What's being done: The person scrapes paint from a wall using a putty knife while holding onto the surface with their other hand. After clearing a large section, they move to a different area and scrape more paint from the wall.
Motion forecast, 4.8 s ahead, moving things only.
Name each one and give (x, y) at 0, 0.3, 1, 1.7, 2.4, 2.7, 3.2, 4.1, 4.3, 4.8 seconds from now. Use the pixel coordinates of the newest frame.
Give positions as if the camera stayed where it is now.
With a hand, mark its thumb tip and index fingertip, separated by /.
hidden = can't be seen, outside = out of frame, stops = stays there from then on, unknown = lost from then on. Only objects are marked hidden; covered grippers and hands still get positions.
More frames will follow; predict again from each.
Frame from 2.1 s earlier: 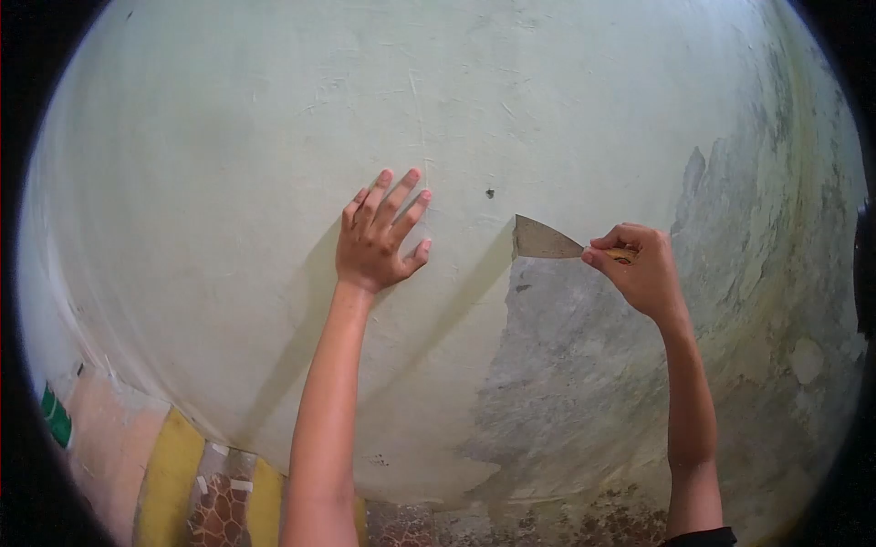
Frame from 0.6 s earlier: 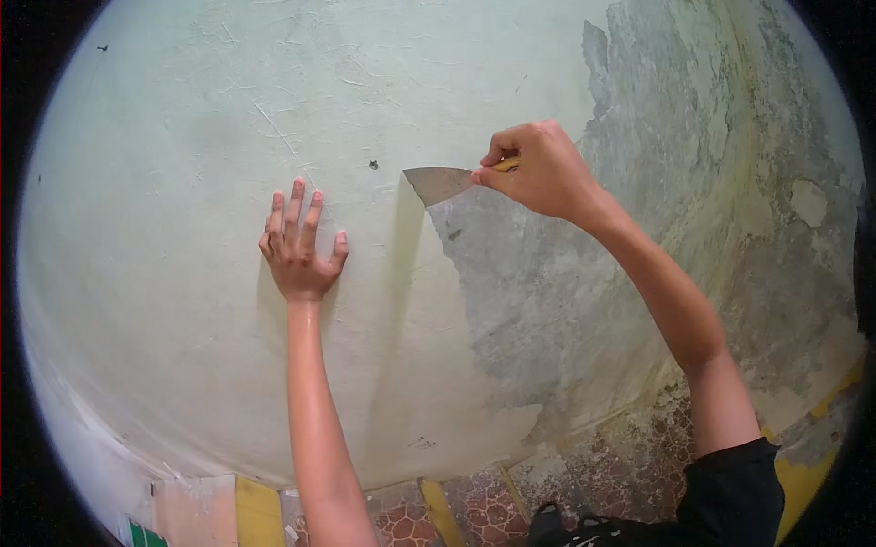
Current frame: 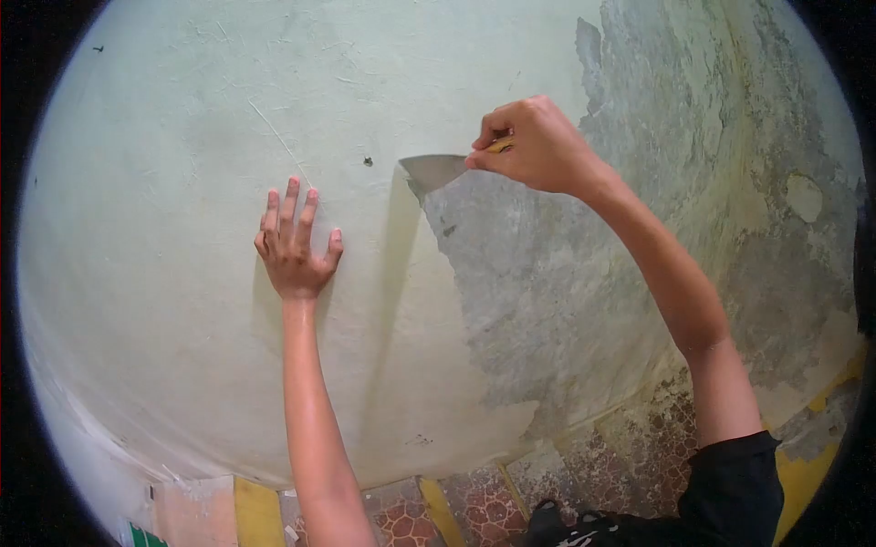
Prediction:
putty knife with yellow handle: (453, 164) (452, 164) (458, 183) (460, 198) (449, 197) (441, 216) (464, 206) (483, 223) (475, 220) (484, 207)
right hand: (474, 157)/(485, 148) (473, 157)/(484, 150) (478, 173)/(492, 164) (479, 191)/(493, 182) (466, 193)/(481, 181) (463, 202)/(477, 189) (480, 199)/(493, 186) (499, 227)/(512, 216) (497, 223)/(511, 214) (499, 210)/(515, 199)

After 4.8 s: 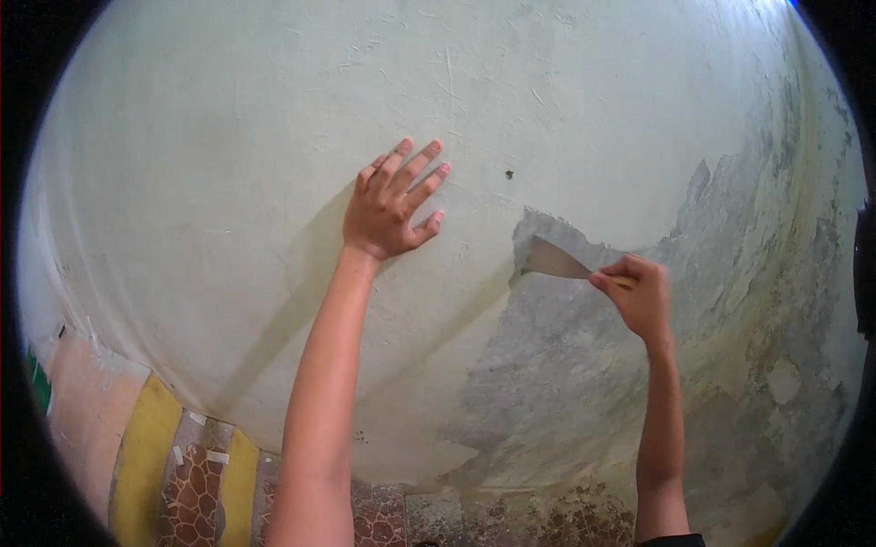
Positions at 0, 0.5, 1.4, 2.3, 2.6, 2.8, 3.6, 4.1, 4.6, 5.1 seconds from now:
putty knife with yellow handle: (579, 269) (561, 271) (529, 284) (557, 275) (552, 274) (565, 268) (554, 278) (549, 285) (567, 282) (551, 303)
right hand: (591, 278)/(605, 277) (580, 279)/(594, 277) (553, 288)/(567, 284) (573, 280)/(587, 277) (571, 280)/(585, 276) (572, 278)/(586, 275) (571, 279)/(586, 276) (566, 291)/(581, 286) (575, 290)/(588, 283) (563, 310)/(578, 306)

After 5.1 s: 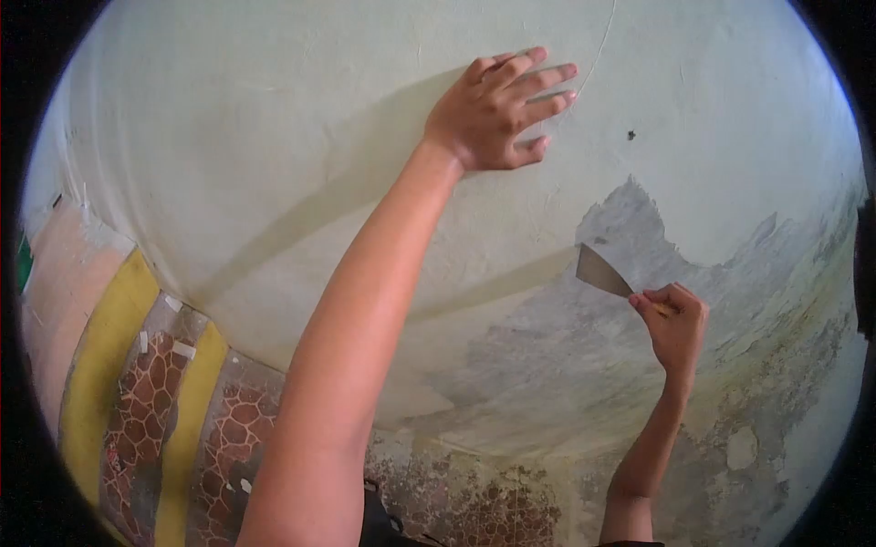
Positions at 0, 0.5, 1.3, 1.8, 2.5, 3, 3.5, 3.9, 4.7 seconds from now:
putty knife with yellow handle: (620, 284) (616, 293) (629, 288) (600, 280) (617, 271) (634, 263) (618, 274) (590, 284) (602, 300)
right hand: (630, 297)/(645, 298) (629, 302)/(643, 302) (634, 299)/(648, 304) (617, 292)/(633, 299) (637, 284)/(651, 293) (643, 271)/(659, 283) (630, 286)/(650, 295) (603, 299)/(624, 305) (612, 312)/(629, 322)

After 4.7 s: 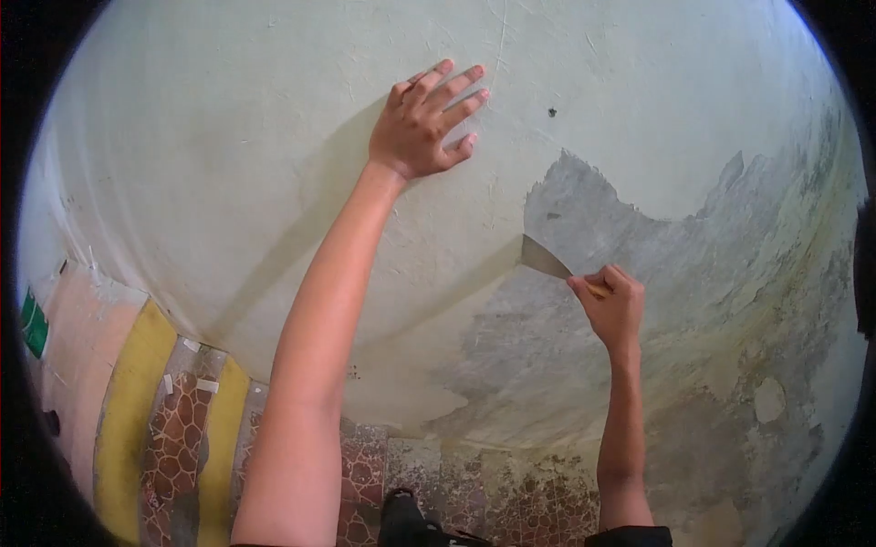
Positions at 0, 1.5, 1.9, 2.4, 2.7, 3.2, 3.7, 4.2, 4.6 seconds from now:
putty knife with yellow handle: (563, 271) (556, 266) (582, 262) (529, 247) (567, 243) (545, 239) (587, 234) (575, 230) (591, 238)
right hand: (574, 280)/(595, 287) (568, 274)/(587, 284) (578, 267)/(596, 277) (549, 258)/(568, 266) (575, 253)/(591, 263) (566, 251)/(582, 262) (590, 240)/(602, 257) (591, 238)/(600, 253) (597, 242)/(607, 257)

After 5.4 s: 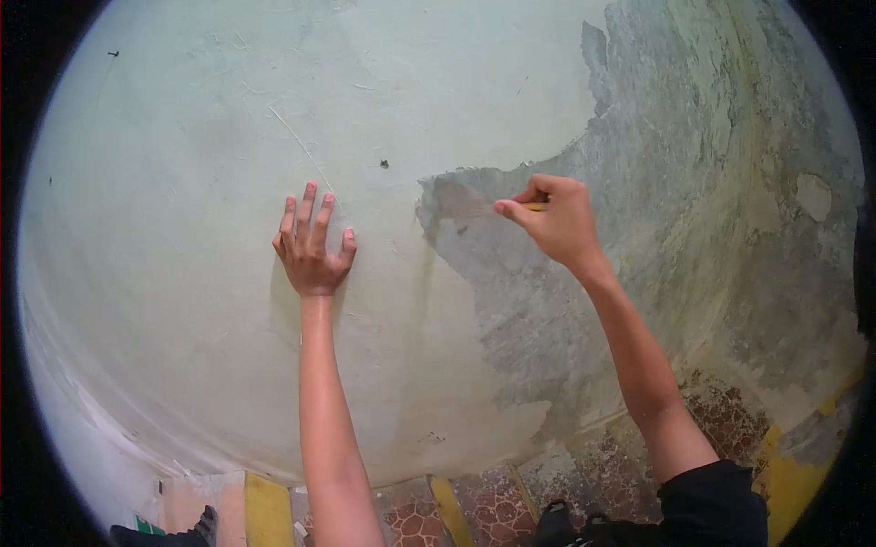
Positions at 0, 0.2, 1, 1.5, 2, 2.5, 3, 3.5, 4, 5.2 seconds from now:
putty knife with yellow handle: (487, 206) (448, 219) (569, 345) (555, 429) (585, 303) (485, 215) (483, 210) (480, 211) (458, 215) (475, 203)
right hand: (492, 207)/(515, 211) (465, 216)/(490, 215) (582, 355)/(586, 355) (572, 433)/(576, 423) (595, 313)/(606, 310) (494, 216)/(512, 218) (493, 209)/(515, 212) (491, 209)/(512, 210) (475, 213)/(499, 212) (484, 206)/(505, 205)

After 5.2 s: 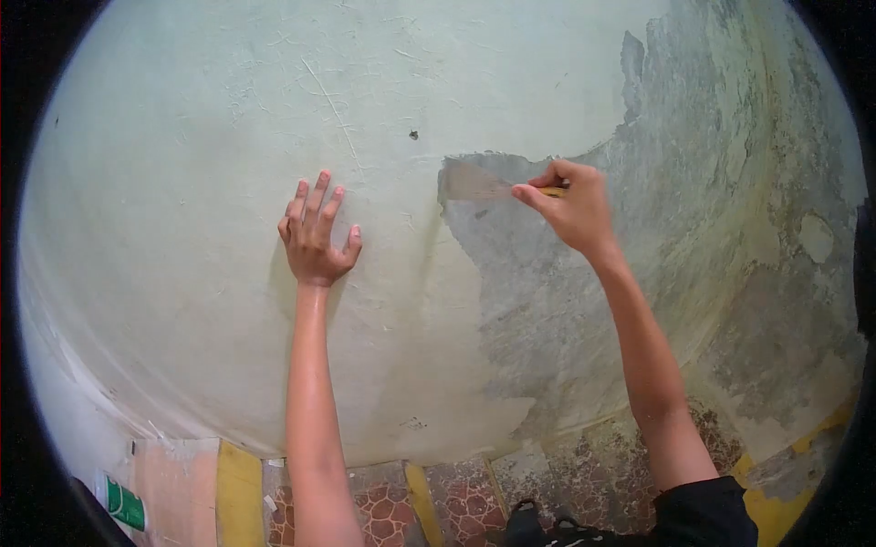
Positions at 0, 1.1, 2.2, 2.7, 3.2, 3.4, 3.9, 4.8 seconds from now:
putty knife with yellow handle: (504, 187) (521, 283) (552, 329) (560, 394) (537, 401) (533, 412) (531, 378) (530, 379)
left hand: (349, 226)/(342, 189) (351, 223)/(345, 186) (353, 219)/(349, 186) (362, 232)/(348, 201) (370, 243)/(353, 213) (374, 244)/(355, 215) (371, 247)/(352, 216) (393, 287)/(384, 265)
right hand: (513, 191)/(533, 194) (535, 292)/(550, 292) (558, 336)/(572, 337) (568, 402)/(573, 395) (547, 411)/(553, 404) (542, 420)/(549, 415) (538, 387)/(546, 383) (536, 386)/(544, 382)

